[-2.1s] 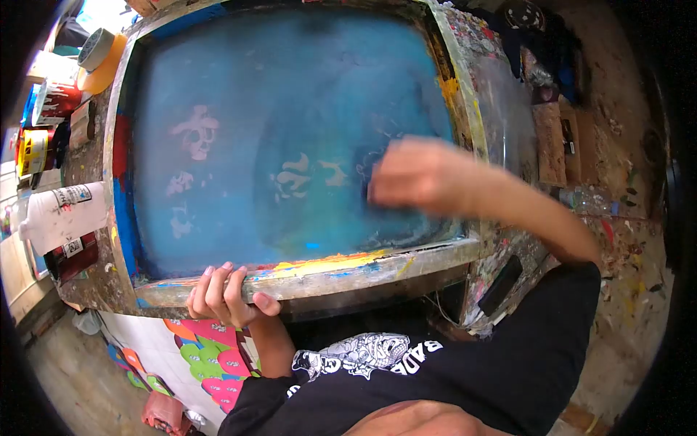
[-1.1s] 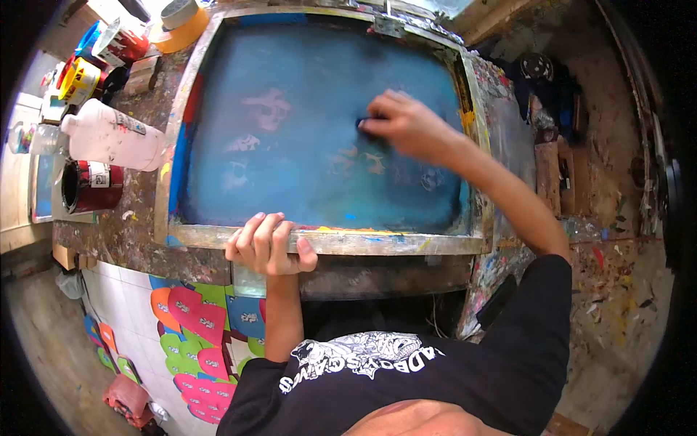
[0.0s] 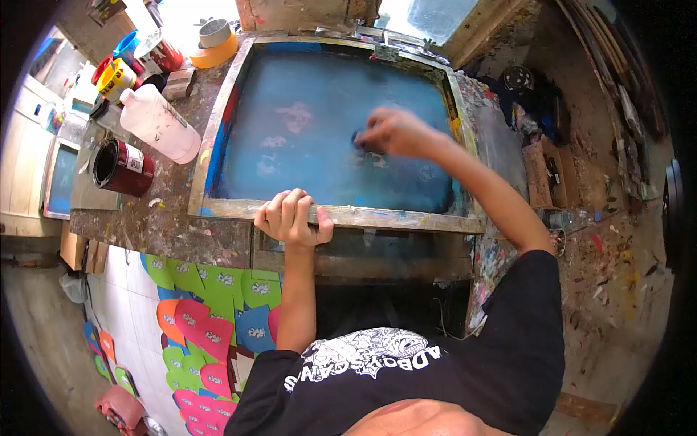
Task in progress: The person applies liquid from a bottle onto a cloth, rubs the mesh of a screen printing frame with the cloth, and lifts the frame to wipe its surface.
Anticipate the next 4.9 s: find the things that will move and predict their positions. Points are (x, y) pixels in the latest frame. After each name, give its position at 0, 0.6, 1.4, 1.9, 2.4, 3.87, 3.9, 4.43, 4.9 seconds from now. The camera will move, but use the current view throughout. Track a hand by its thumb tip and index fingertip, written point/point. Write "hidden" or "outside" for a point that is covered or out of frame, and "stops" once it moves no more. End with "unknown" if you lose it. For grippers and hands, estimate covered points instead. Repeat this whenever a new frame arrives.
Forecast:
wooden screen printing frame with blue mesh: (338, 131) (338, 130) (345, 126) (340, 126) (335, 122) (343, 128) (344, 128) (367, 142) (320, 130)
small dark blue cloth: (363, 142) (391, 150) (386, 126) (404, 94) (328, 175) (431, 141) (429, 138) (413, 81) hidden
left hand: (318, 208)/(310, 203) (318, 208)/(312, 205) (318, 207)/(311, 204) (317, 207)/(310, 204) (317, 206)/(310, 203) (319, 207)/(313, 204) (320, 207)/(313, 204) (318, 207)/(312, 203) (308, 197)/(289, 187)
right hand: (377, 145)/(361, 143) (403, 153)/(388, 151) (408, 115)/(405, 105) (398, 100)/(403, 91) (356, 160)/(331, 154) (441, 157)/(423, 149) (440, 150)/(422, 141) (422, 90)/(408, 84) (393, 79)/(408, 46)

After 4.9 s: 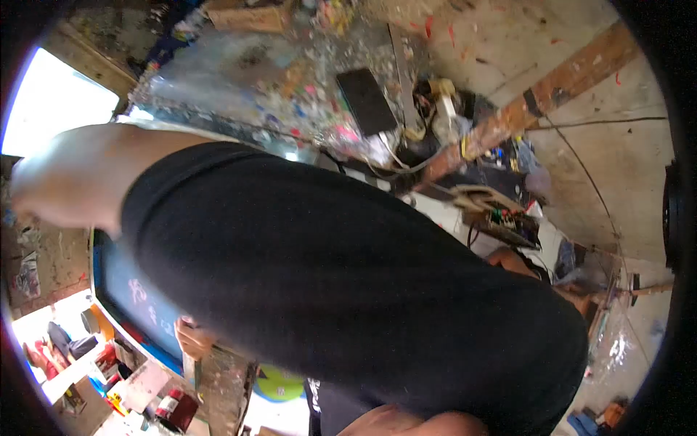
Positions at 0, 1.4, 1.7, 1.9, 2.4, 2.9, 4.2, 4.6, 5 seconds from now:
wooden screen printing frame with blue mesh: (133, 294) (177, 222) (174, 222) (177, 222) (169, 234) (149, 257) (153, 256) stops
left hand: (181, 319)/(179, 322) (193, 285)/(192, 293) (189, 283)/(189, 291) (188, 281)/(188, 288) (203, 286)/(205, 293) (190, 303)/(196, 309) (195, 294)/(185, 293) stops
right hand: (89, 235)/(65, 218) (392, 205)/(393, 219) (392, 222)/(390, 218) (395, 217)/(394, 214) (404, 213)/(399, 211) (346, 211)/(356, 190) (357, 213)/(365, 184) (370, 213)/(379, 178) (357, 215)/(367, 182)

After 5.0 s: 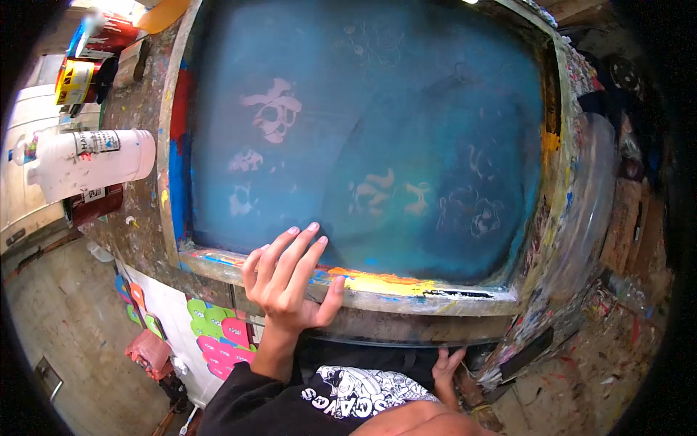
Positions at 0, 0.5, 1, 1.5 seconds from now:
wooden screen printing frame with blue mesh: (362, 133) (380, 155) (389, 190) (390, 181)
left hand: (335, 274)/(321, 240) (347, 282)/(339, 250) (346, 293)/(333, 263) (346, 294)/(332, 269)

